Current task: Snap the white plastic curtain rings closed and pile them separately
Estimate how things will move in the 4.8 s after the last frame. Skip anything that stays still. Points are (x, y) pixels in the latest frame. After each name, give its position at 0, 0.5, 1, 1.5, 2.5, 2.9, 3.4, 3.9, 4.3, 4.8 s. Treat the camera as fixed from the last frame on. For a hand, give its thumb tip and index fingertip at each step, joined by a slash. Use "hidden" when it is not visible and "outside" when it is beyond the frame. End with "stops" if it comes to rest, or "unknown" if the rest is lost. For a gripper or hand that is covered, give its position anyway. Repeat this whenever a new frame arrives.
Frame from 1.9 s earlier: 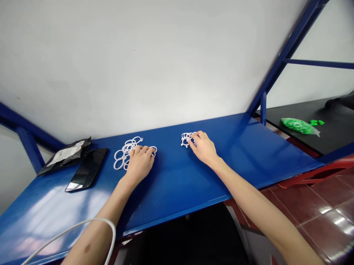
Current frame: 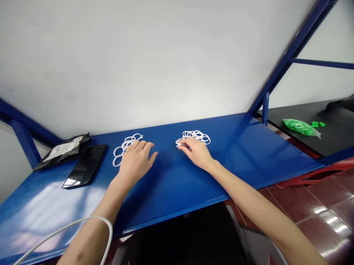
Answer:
white plastic curtain ring: (181, 145) (190, 138) hidden hidden hidden hidden hidden hidden hidden hidden
white plastic curtain ring: hidden hidden (172, 159) (170, 154) (170, 155) (190, 136) hidden hidden hidden hidden
left hand: (156, 151)/(153, 147) (157, 154)/(159, 153) (171, 157)/(171, 155) (169, 153)/(168, 151) (167, 154)/(168, 154) (139, 146)/(136, 147) (142, 143)/(142, 142) (168, 154)/(166, 153) (170, 156)/(169, 158) (168, 159)/(170, 162)
right hand: (179, 147)/(178, 145) (188, 139)/(186, 134) (174, 157)/(174, 156) (172, 157)/(170, 153) (172, 158)/(172, 158) (191, 137)/(189, 135) (180, 146)/(177, 144) (172, 154)/(171, 154) (172, 157)/(171, 157) (172, 160)/(171, 160)

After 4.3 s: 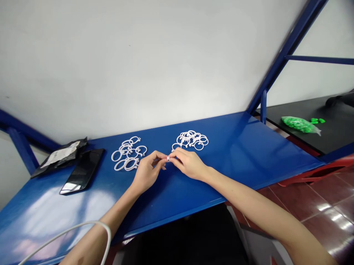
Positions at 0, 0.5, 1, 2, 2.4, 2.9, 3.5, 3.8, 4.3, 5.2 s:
white plastic curtain ring: (168, 159) (169, 161) (194, 137) hidden hidden hidden hidden hidden hidden hidden
white plastic curtain ring: hidden hidden hidden (168, 157) (169, 161) (179, 148) hidden hidden hidden hidden
white plastic curtain ring: hidden hidden hidden hidden hidden hidden hidden (172, 158) (171, 158) (174, 150)
white plastic curtain ring: hidden hidden hidden hidden hidden hidden hidden (173, 165) (174, 167) (152, 159)
left hand: (167, 158)/(167, 161) (166, 161)/(168, 164) (142, 156)/(143, 152) (168, 157)/(167, 156) (168, 160)/(167, 164) (157, 151)/(160, 147) (151, 150)/(153, 149) (168, 157)/(170, 155) (168, 158)/(167, 156) (165, 155)/(164, 153)
right hand: (170, 159)/(169, 159) (169, 163)/(169, 163) (192, 137)/(191, 134) (170, 157)/(169, 158) (170, 162)/(169, 165) (178, 148)/(178, 149) (180, 148)/(177, 142) (171, 160)/(168, 156) (171, 164)/(171, 160) (176, 150)/(176, 147)

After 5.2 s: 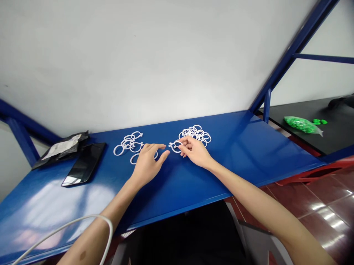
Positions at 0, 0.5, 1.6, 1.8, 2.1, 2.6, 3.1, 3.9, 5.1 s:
white plastic curtain ring: (176, 146) (173, 156) (191, 136) hidden hidden hidden hidden hidden hidden
white plastic curtain ring: (154, 155) hidden (154, 151) (156, 151) (173, 155) (171, 154) (171, 156) (194, 134) hidden
white plastic curtain ring: hidden hidden hidden hidden (136, 147) (136, 147) (136, 147) hidden (172, 154)
left hand: (167, 151)/(166, 148) (170, 152)/(170, 152) (161, 151)/(157, 148) (158, 151)/(160, 150) (172, 156)/(173, 154) (171, 153)/(169, 152) (171, 155)/(171, 156) (148, 146)/(144, 142) (171, 154)/(170, 153)
right hand: (178, 146)/(178, 143) (173, 153)/(171, 155) (188, 138)/(187, 138) (191, 136)/(190, 134) (176, 152)/(172, 149) (173, 154)/(173, 154) (173, 156)/(172, 159) (193, 136)/(190, 135) (173, 154)/(173, 154)

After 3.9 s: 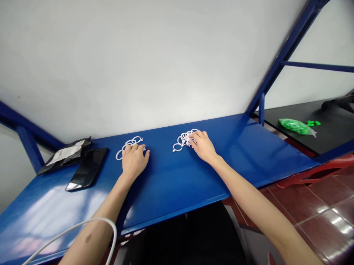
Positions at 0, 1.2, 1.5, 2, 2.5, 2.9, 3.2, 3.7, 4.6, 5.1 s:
white plastic curtain ring: hidden (171, 157) (171, 157) (171, 160) (193, 137) hidden hidden hidden hidden hidden
white plastic curtain ring: (137, 162) (137, 162) (137, 162) (137, 162) (147, 158) (154, 156) (167, 158) (170, 159) (170, 157) (190, 138)
white plastic curtain ring: (120, 155) (120, 155) (120, 155) (120, 155) (120, 155) (120, 155) (120, 155) (120, 155) (120, 155) (135, 157)
left hand: (148, 150)/(144, 147) (170, 157)/(169, 156) (170, 157)/(169, 157) (169, 159)/(171, 161) (154, 157)/(148, 153) (156, 162)/(156, 161) (165, 162)/(164, 163) (168, 158)/(166, 158) (165, 158)/(166, 156) (138, 152)/(137, 149)
right hand: (191, 140)/(188, 138) (172, 158)/(172, 158) (172, 158)/(172, 159) (171, 161)/(171, 163) (191, 138)/(189, 137) (183, 144)/(181, 142) (172, 159)/(169, 154) (170, 157)/(171, 158) (169, 158)/(170, 158) (189, 141)/(189, 139)

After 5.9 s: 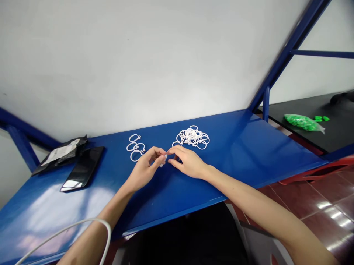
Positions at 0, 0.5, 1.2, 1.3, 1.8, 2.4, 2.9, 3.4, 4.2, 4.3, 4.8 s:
white plastic curtain ring: (163, 160) (168, 157) (170, 162) (169, 161) (199, 135) hidden hidden hidden hidden hidden hidden
white plastic curtain ring: (136, 156) (136, 156) (136, 156) (136, 156) (142, 157) (166, 159) (168, 160) (167, 155) hidden hidden hidden
white plastic curtain ring: (139, 148) (139, 148) (139, 148) (139, 148) (139, 148) (139, 148) (139, 148) (139, 148) (158, 150) (166, 152) (172, 161)
left hand: (165, 155)/(165, 155) (167, 155)/(166, 155) (170, 163)/(170, 165) (169, 161)/(170, 162) (143, 160)/(145, 157) (166, 160)/(165, 156) (167, 160)/(168, 160) (164, 157)/(167, 152) (155, 154)/(155, 152) (160, 155)/(160, 153) (166, 159)/(165, 160)
right hand: (169, 160)/(166, 156) (170, 156)/(171, 156) (172, 164)/(171, 166) (171, 162)/(170, 164) (198, 132)/(197, 131) (171, 158)/(167, 154) (169, 160)/(168, 162) (169, 156)/(169, 157) (179, 146)/(176, 144) (173, 152)/(170, 147) (168, 161)/(168, 160)

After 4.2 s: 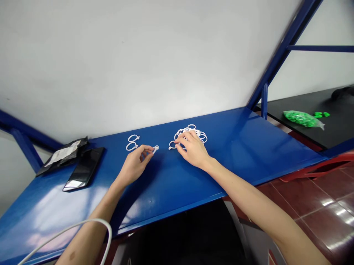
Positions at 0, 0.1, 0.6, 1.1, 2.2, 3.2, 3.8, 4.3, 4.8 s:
white plastic curtain ring: (154, 149) (161, 151) (166, 159) (162, 159) (189, 134) hidden hidden hidden hidden
white plastic curtain ring: (131, 146) (131, 146) (131, 146) (131, 146) (133, 146) (164, 158) (165, 158) (181, 140) hidden
white plastic curtain ring: (133, 138) (133, 138) (133, 138) (133, 138) (133, 138) (133, 138) (133, 138) (135, 144) (165, 156)
left hand: (153, 153)/(153, 151) (158, 155)/(158, 152) (164, 158)/(163, 159) (164, 158)/(164, 158) (136, 148)/(137, 142) (164, 157)/(164, 158) (161, 154)/(164, 154) (141, 147)/(139, 147) (162, 156)/(162, 161)
right hand: (176, 145)/(173, 143) (171, 151)/(167, 147) (165, 160)/(166, 159) (168, 158)/(165, 161) (189, 133)/(186, 132) (166, 158)/(166, 160) (165, 159)/(166, 160) (180, 143)/(178, 143) (168, 156)/(165, 154)

